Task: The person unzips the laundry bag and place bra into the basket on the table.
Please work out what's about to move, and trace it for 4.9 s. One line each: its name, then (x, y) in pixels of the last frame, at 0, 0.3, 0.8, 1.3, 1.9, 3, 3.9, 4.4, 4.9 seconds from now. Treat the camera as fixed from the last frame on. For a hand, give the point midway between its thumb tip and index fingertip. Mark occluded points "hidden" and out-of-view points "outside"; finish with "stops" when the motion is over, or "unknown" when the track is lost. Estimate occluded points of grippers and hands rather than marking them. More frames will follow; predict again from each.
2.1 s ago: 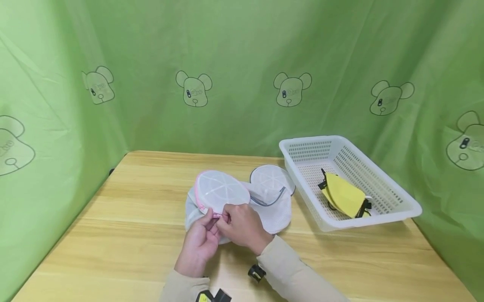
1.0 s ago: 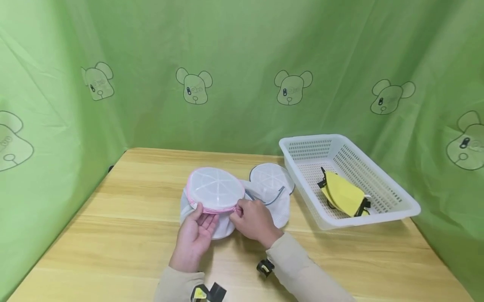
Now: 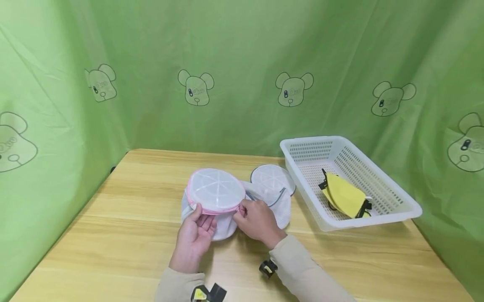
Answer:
left hand: (214, 203) (211, 202) (206, 202) (205, 201) (205, 199) (235, 206) (238, 211) stops
right hand: (253, 215) (255, 214) (259, 211) (260, 210) (260, 209) (247, 219) (244, 223) (249, 218) (251, 217)

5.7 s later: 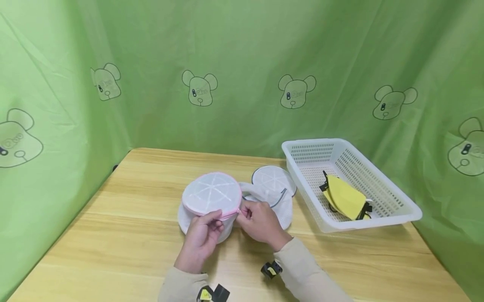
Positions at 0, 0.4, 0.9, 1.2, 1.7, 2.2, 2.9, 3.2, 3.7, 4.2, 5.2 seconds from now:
left hand: (232, 209) (228, 209) (224, 208) (223, 208) (221, 209) (217, 208) (214, 209) (213, 209) (212, 204) (217, 206) (251, 225)
right hand: (254, 215) (257, 215) (257, 215) (257, 214) (259, 214) (261, 212) (262, 211) (262, 210) (264, 210) (261, 212) (255, 217)

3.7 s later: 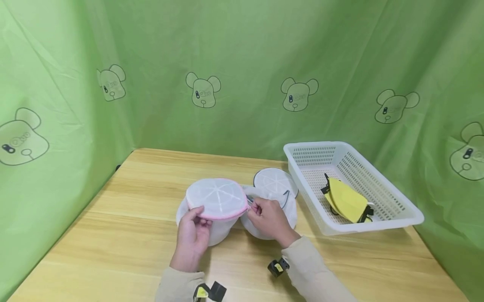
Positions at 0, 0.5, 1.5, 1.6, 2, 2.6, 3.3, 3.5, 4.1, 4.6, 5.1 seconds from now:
left hand: (214, 205) (219, 206) (253, 226) (257, 225) (246, 213) (244, 213) (242, 213) (239, 213) (234, 213) (230, 213) (229, 212)
right hand: (265, 211) (263, 213) (256, 218) (257, 217) (254, 223) (252, 223) (254, 222) stops

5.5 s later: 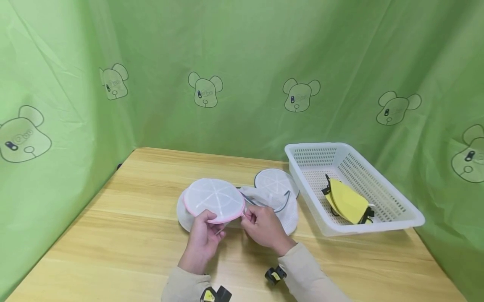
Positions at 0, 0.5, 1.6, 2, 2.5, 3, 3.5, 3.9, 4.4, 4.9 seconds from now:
left hand: (228, 211) (226, 211) (220, 210) (219, 209) (217, 209) (212, 209) (209, 202) (206, 202) (219, 208) (226, 212)

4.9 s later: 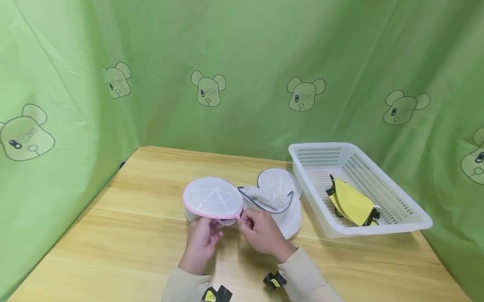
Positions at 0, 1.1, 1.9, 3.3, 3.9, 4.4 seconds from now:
right hand: (253, 224) (253, 226) (256, 221) (263, 218) stops

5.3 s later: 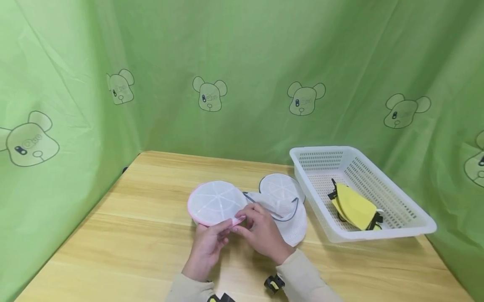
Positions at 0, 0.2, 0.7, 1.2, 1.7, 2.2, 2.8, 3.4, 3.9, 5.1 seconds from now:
left hand: (238, 216) (240, 216) (242, 216) (242, 214) (246, 219) (234, 218) (212, 218) (218, 219) stops
right hand: (246, 222) (247, 223) (248, 225) (243, 221) (247, 222) (254, 209) (264, 197) (271, 187) (274, 182) (264, 186)

